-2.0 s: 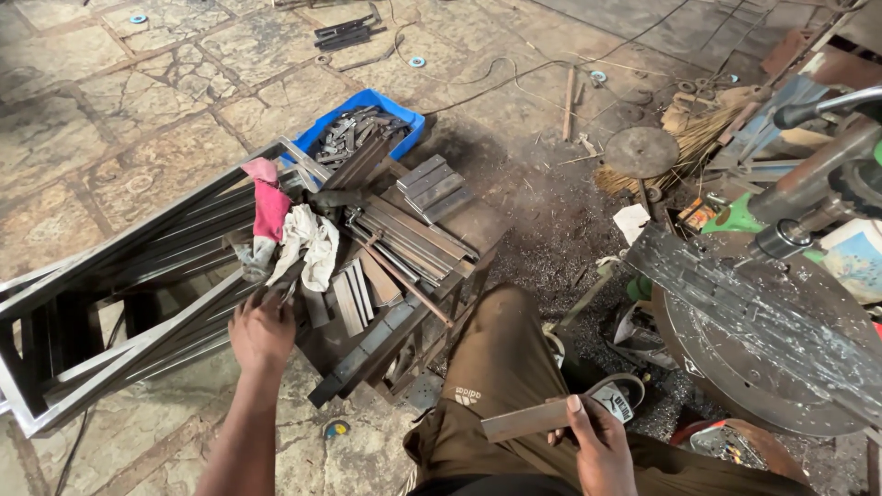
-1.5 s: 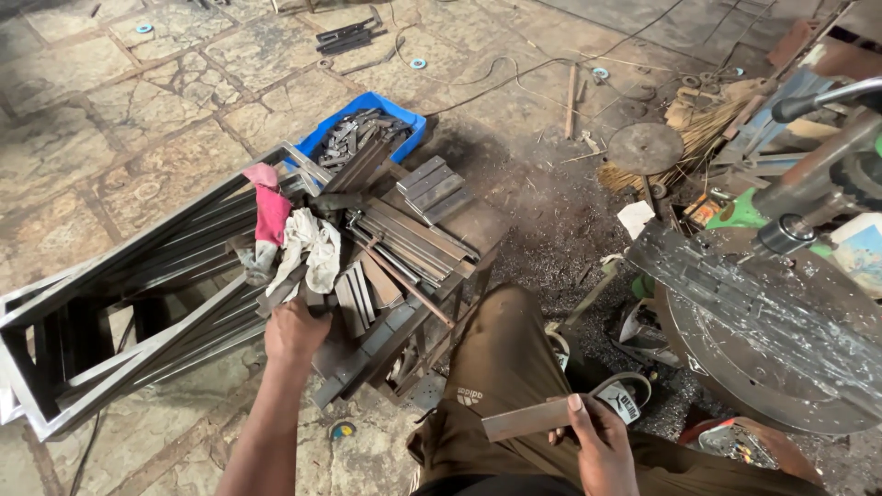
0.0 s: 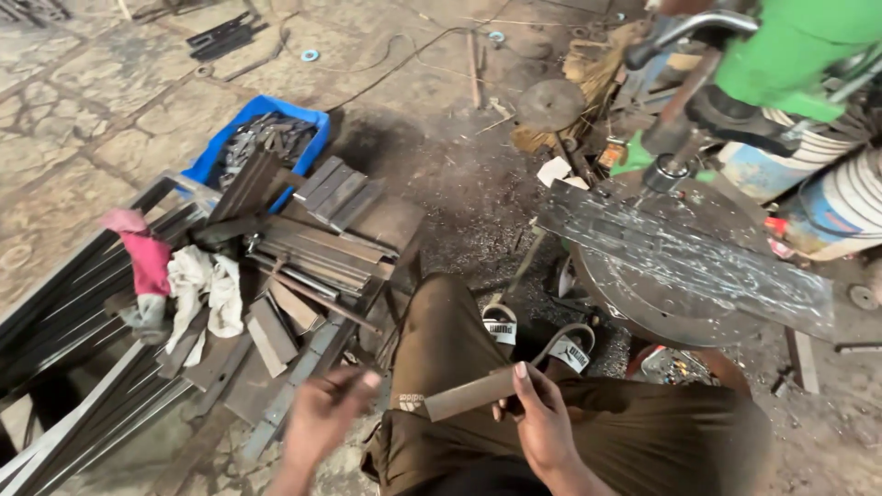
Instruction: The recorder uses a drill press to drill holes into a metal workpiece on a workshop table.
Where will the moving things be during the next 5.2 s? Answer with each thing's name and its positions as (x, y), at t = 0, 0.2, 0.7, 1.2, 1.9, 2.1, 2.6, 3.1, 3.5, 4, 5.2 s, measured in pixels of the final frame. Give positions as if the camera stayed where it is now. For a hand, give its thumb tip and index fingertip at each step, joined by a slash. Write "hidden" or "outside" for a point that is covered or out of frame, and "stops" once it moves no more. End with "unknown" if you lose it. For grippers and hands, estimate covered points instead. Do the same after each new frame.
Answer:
rusty brown flat metal bar: (474, 394) (486, 392) (499, 368) (527, 348) (523, 324) stops
dark grey flat metal bar: (616, 234) (616, 234) (616, 234) (616, 234) (616, 234) (616, 234) (643, 233) (681, 236) (640, 239) (624, 255) (633, 242)
left hand: (373, 380)/(371, 374) (452, 409)/(452, 394) (443, 368)/(448, 365) (483, 363)/(511, 329) (517, 336)/(515, 310) (515, 332)/(512, 313) (522, 333)/(511, 326) (517, 338)/(508, 324) (519, 337)/(510, 325) (522, 333)/(513, 322) (522, 338)/(512, 331)
right hand: (524, 367)/(498, 378) (532, 368)/(504, 381) (538, 357)/(526, 376) (562, 341)/(553, 359) (630, 295)/(637, 294) (640, 239)/(656, 225) (628, 234)/(641, 227) (687, 246)/(706, 251) (665, 246)/(672, 251) (649, 263)/(655, 266) (649, 257)/(659, 244)

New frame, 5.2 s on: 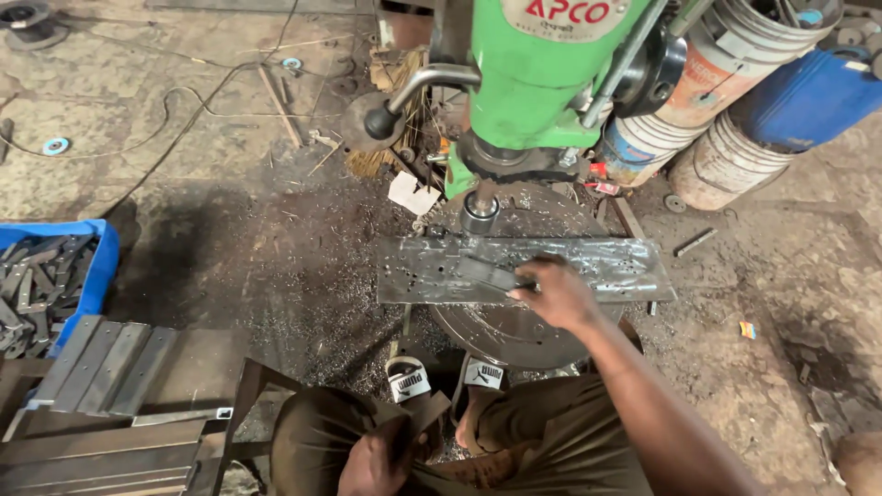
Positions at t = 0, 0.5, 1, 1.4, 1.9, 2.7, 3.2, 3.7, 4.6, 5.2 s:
rusty brown flat metal bar: (422, 417) (427, 420) (432, 420) (416, 391) (425, 272) (451, 256) (452, 256) (443, 254) (455, 257) (458, 254)
dark grey flat metal bar: (495, 276) (505, 297) (575, 276) (565, 357) (525, 367) (516, 374) (510, 357) (480, 284) (467, 283) (464, 273)
left hand: (420, 438)/(408, 429) (426, 440)/(414, 428) (425, 447)/(416, 422) (404, 407)/(395, 373) (417, 290)/(421, 258) (443, 264)/(429, 250) (443, 266)/(430, 251) (454, 273)/(428, 237) (435, 266)/(429, 241) (434, 267)/(437, 253)
right hand: (513, 294)/(518, 274) (501, 305)/(504, 296) (586, 289)/(593, 282) (592, 382)/(588, 373) (560, 385)/(553, 386) (553, 386)/(548, 384) (549, 370)/(549, 370) (494, 281)/(497, 276) (478, 297)/(482, 281) (481, 283)/(484, 268)

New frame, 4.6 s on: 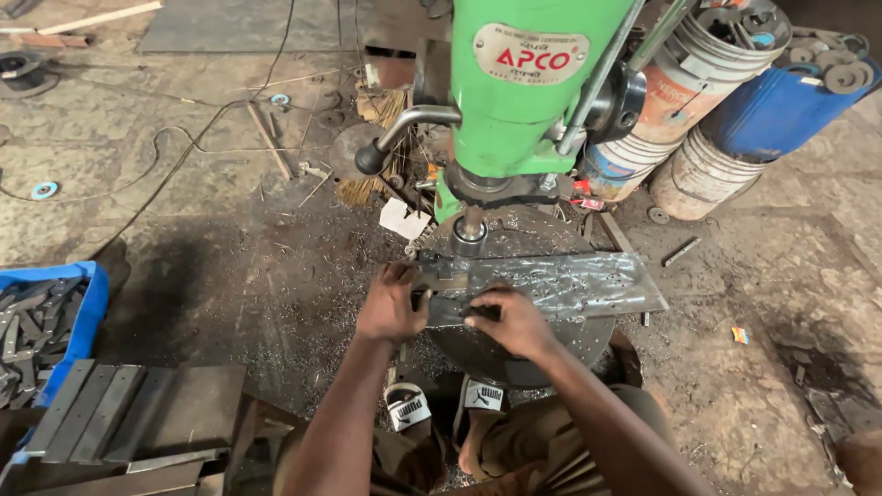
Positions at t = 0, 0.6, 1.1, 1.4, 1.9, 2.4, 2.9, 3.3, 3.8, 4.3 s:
right hand: (468, 323)/(470, 306) (469, 308)/(471, 294) (467, 304)/(468, 286) stops

